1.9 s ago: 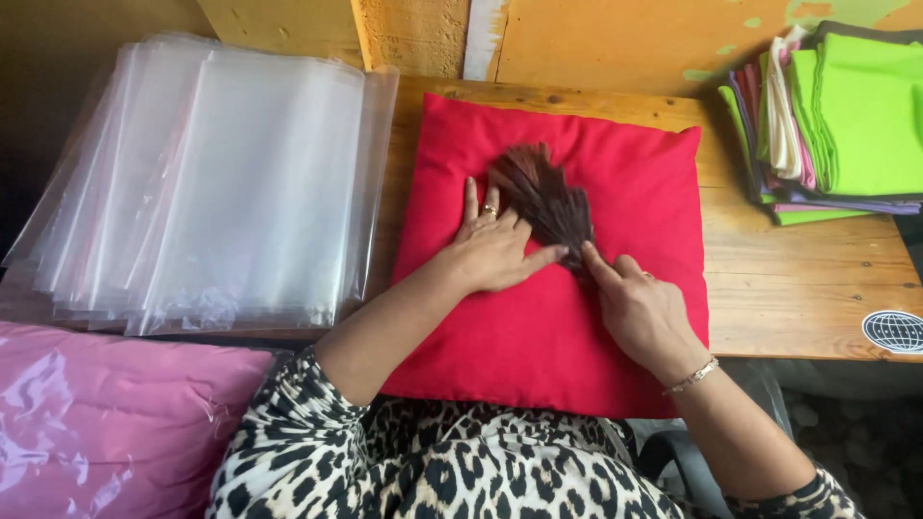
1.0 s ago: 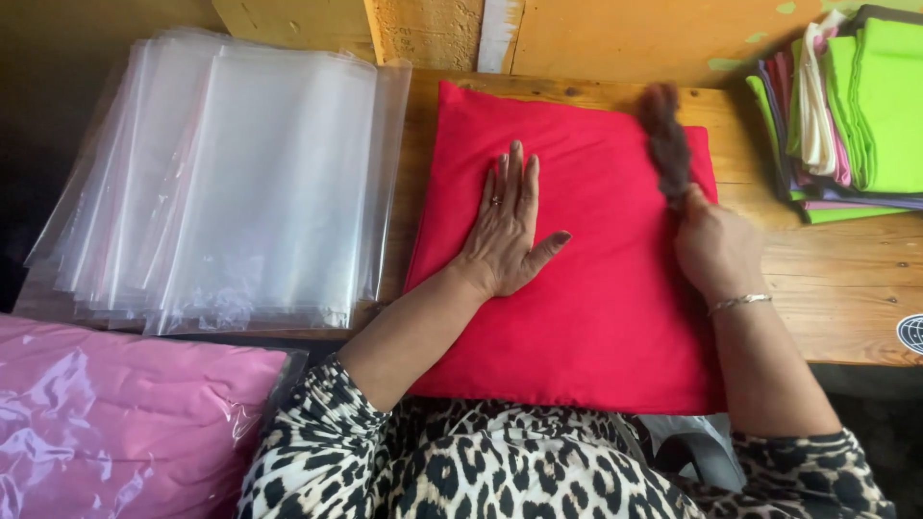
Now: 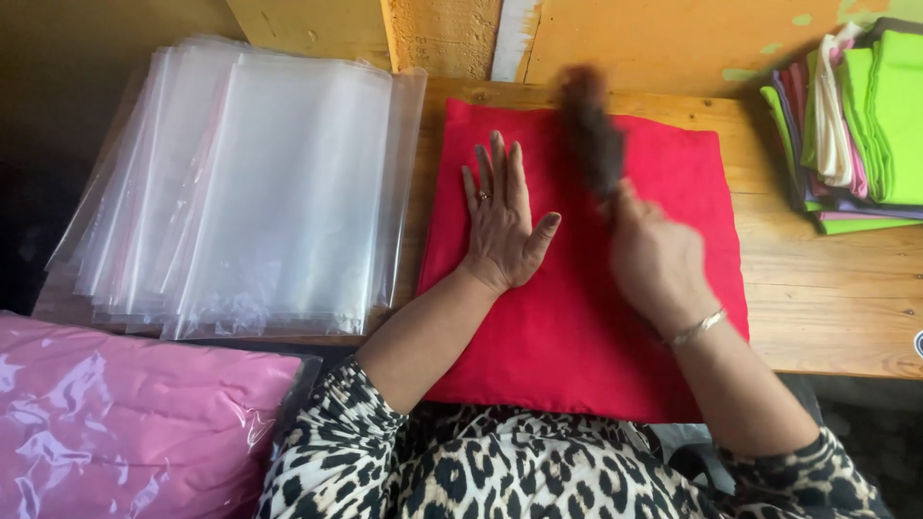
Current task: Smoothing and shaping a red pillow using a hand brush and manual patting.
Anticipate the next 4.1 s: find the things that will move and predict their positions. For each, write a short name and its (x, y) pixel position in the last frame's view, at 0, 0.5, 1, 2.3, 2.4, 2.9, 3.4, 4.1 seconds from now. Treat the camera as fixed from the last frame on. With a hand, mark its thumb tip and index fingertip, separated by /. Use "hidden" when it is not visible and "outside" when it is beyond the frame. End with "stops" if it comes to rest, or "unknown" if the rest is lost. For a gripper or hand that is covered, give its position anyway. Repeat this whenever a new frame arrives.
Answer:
dark brown feather hand brush: (606, 173) (731, 212) (717, 137) (760, 163) (729, 161) (648, 210) (680, 200) (578, 192)
left hand: (558, 218)/(513, 145) (560, 220)/(525, 173) (530, 192)/(521, 193) (575, 229)/(537, 209) (585, 197)/(563, 176) (588, 197)/(571, 192) (589, 165)/(552, 114) (526, 128)/(502, 116)
right hand: (625, 224)/(619, 201) (719, 216)/(730, 233) (714, 186)/(739, 187) (749, 202)/(760, 167) (716, 201)/(743, 148) (667, 243)/(665, 225) (672, 224)/(672, 176) (601, 244)/(588, 205)

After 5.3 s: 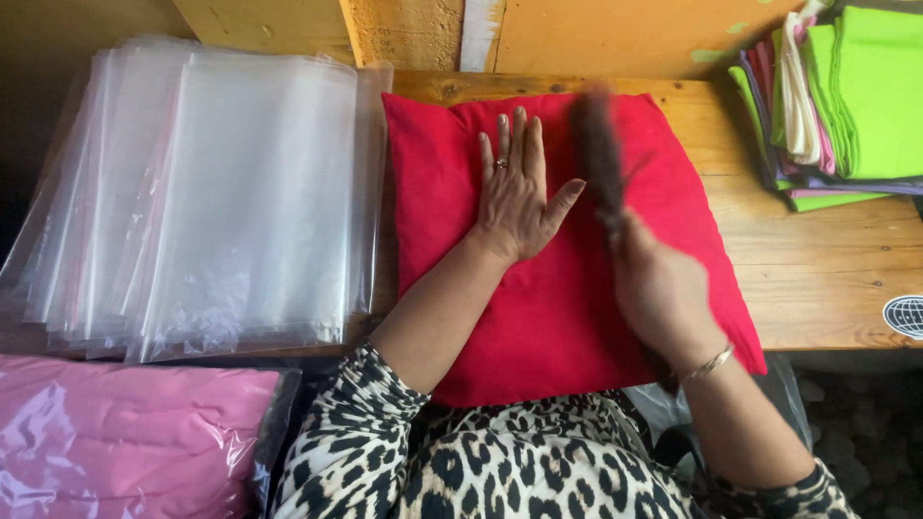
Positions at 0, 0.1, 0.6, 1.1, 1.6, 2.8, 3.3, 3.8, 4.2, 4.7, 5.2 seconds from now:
red square pillow: (560, 245) (560, 245) (548, 250) (537, 238) (551, 229) (590, 218) (564, 218) stops
dark brown feather hand brush: (610, 202) (561, 241) (708, 216) (665, 247) (657, 237) (551, 213) (650, 151) (705, 161) (566, 176) (529, 213) (590, 193)
left hand: (579, 182)/(533, 119) (579, 185)/(526, 120) (575, 239)/(526, 177) (588, 291)/(543, 186) (602, 317)/(575, 214) (559, 246)/(535, 192) (539, 183)/(512, 172) (532, 177)/(507, 130) (519, 181)/(501, 137) (522, 180)/(502, 134) (527, 183)/(506, 134)
right hand: (621, 244)/(624, 213) (590, 279)/(578, 237) (684, 223)/(696, 238) (648, 297)/(675, 278) (652, 294)/(673, 265) (591, 253)/(584, 217) (648, 195)/(651, 181) (693, 175)/(701, 183) (601, 224)/(595, 189) (581, 258)/(573, 216) (614, 255)/(612, 218)

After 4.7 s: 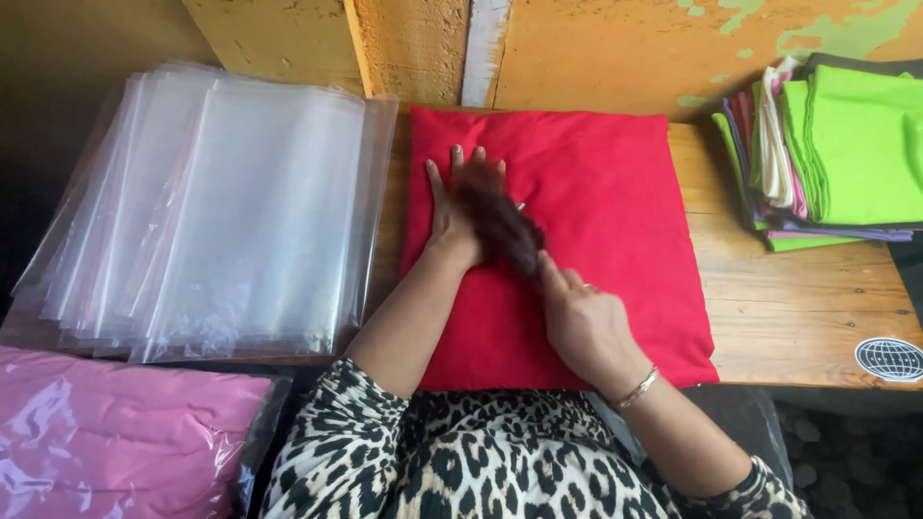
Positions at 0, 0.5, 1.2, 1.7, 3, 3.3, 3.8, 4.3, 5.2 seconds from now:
dark brown feather hand brush: (519, 242) (579, 227) (683, 220) (686, 244) (515, 259) (584, 188) (533, 178) (655, 182) (555, 249)
left hand: (515, 211)/(499, 167) (520, 214)/(504, 167) (574, 262)/(524, 227) (511, 267)/(549, 233) (561, 307)/(527, 206) (552, 302)/(520, 198) (545, 299)/(510, 192) (545, 261)/(520, 208) (536, 267)/(513, 213)
right hand: (566, 287)/(560, 248) (599, 286)/(598, 251) (674, 249)/(693, 251) (685, 275)/(701, 276) (552, 301)/(543, 271) (596, 216)/(597, 203) (547, 199)/(550, 188) (660, 209)/(665, 215) (605, 298)/(593, 254)

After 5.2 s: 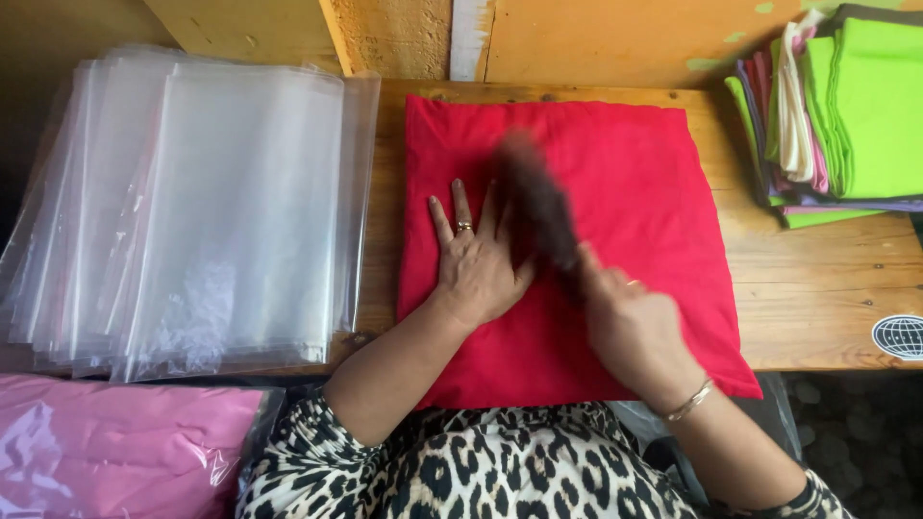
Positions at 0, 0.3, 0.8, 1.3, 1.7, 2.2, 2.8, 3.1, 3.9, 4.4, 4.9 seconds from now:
red square pillow: (565, 252) (565, 252) (565, 252) (565, 252) (562, 242) (494, 266) (573, 288) (574, 273) (555, 252) stops
dark brown feather hand brush: (557, 238) (693, 203) (566, 237) (660, 185) (672, 198) (648, 329) (695, 194) (657, 167) (580, 192) (518, 175) (661, 156)
left hand: (538, 259)/(511, 201) (546, 256)/(519, 195) (543, 255)/(530, 209) (564, 277)/(530, 210) (568, 312)/(549, 241) (488, 214)/(480, 169) (560, 294)/(556, 231) (566, 267)/(570, 208) (577, 315)/(562, 261) (574, 304)/(564, 246) (572, 306)/(547, 222)
right hand: (610, 289)/(598, 242) (702, 239)/(703, 216) (617, 289)/(600, 246) (679, 241)/(682, 201) (720, 234)/(683, 195) (720, 368)/(690, 332) (719, 235)/(707, 212) (683, 218)/(675, 187) (613, 241)/(598, 210) (550, 204)/(537, 192) (662, 180)/(670, 181)

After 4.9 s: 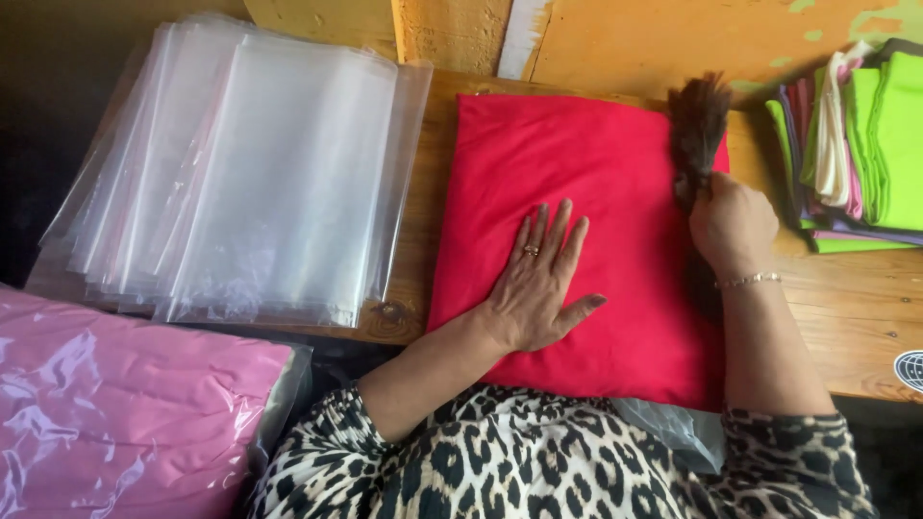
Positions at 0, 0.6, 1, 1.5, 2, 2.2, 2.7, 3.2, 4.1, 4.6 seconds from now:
dark brown feather hand brush: (697, 173) (733, 217) (580, 263) (566, 292) (592, 253) (586, 250) (534, 255) (525, 241) (702, 230) (730, 280)
left hand: (601, 303)/(584, 220) (601, 292)/(569, 216) (590, 283)/(545, 199) (581, 270)/(535, 195) (580, 281)/(540, 196) (571, 278)/(533, 195) (539, 264)/(496, 182) (545, 267)/(516, 184) (586, 277)/(551, 210) (576, 292)/(552, 246)
right hand: (695, 196)/(703, 198) (720, 244)/(730, 247) (616, 321)/(607, 276) (601, 335)/(595, 298) (630, 319)/(624, 283) (621, 301)/(612, 264) (560, 307)/(549, 272) (556, 285)/(550, 267) (689, 249)/(705, 236) (721, 322)/(728, 286)

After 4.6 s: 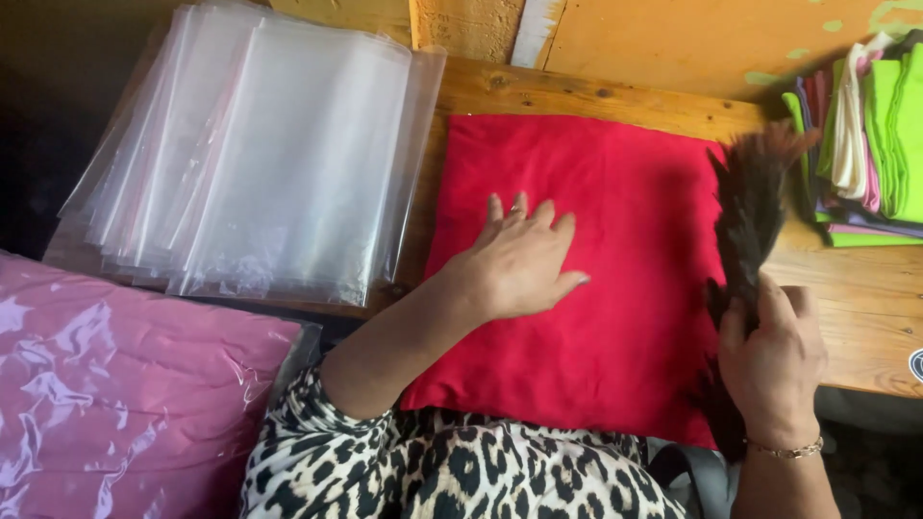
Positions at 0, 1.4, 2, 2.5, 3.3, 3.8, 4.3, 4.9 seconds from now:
red square pillow: (574, 274) (586, 258) (595, 254) (602, 257) (592, 238) (592, 246) stops
dark brown feather hand brush: (743, 267) (688, 224) (692, 217) (696, 220) (697, 217) (701, 219) (559, 242) (562, 243)
left hand: (587, 274)/(563, 230) (599, 186)/(585, 143) (592, 259)/(561, 209) (606, 224)/(559, 189) (626, 271)/(618, 211) (625, 303)/(613, 233) (589, 292)/(564, 224) (591, 296)/(573, 226)
right hand: (733, 309)/(741, 273) (681, 262)/(688, 226) (681, 260)/(689, 225) (686, 257)/(694, 225) (684, 255)/(698, 222) (685, 254)/(699, 218) (602, 289)/(585, 251) (603, 285)/(581, 249)

